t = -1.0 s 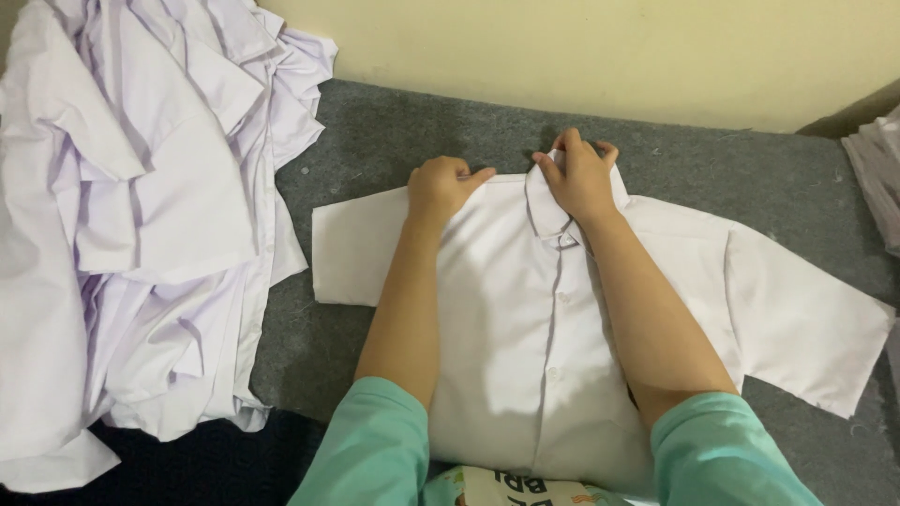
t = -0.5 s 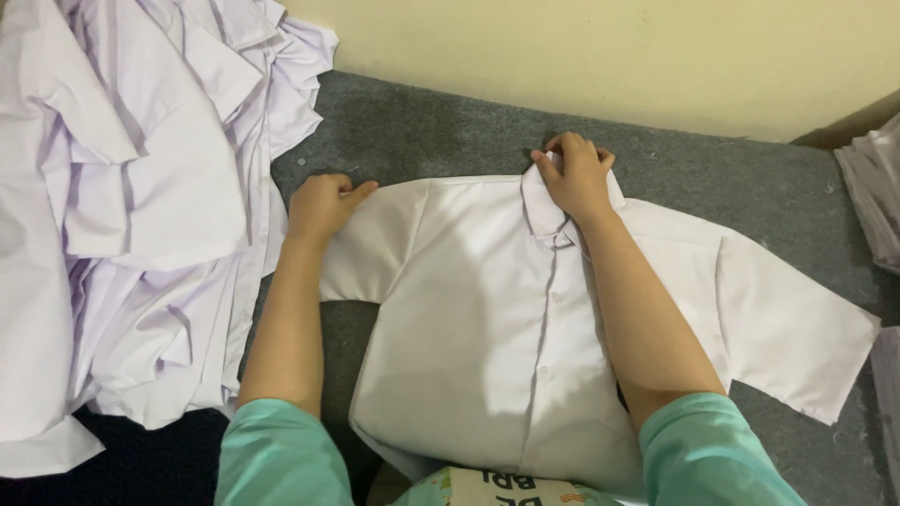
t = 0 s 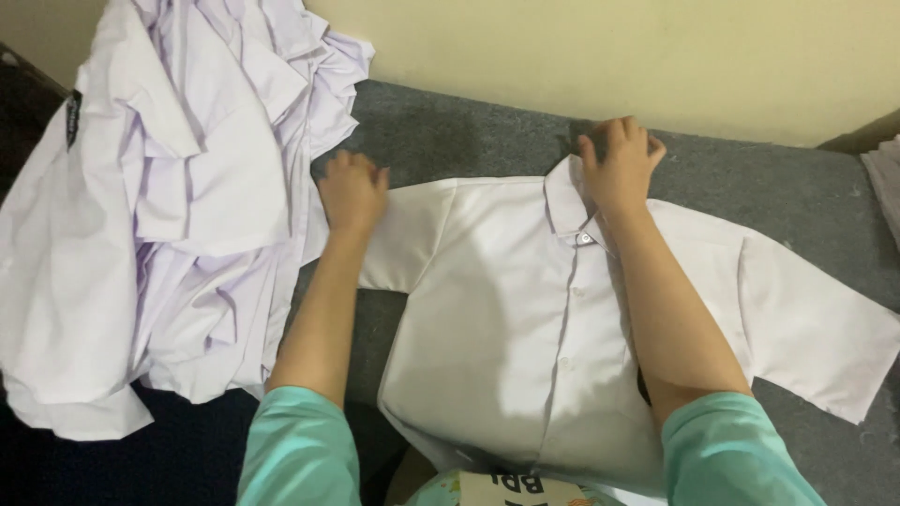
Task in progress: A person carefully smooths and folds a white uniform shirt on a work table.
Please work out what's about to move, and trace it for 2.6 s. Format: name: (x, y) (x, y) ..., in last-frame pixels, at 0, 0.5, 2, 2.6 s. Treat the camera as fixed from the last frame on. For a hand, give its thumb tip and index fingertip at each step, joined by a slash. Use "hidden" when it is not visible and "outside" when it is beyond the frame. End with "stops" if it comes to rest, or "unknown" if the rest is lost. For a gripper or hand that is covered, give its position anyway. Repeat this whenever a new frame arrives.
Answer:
left hand: (383, 172)/(369, 173) (577, 198)/(571, 166) (592, 230)/(577, 225) (588, 218)/(573, 174)
right hand: (585, 139)/(599, 133) (599, 202)/(626, 180) (610, 201)/(625, 179) (598, 214)/(625, 175)

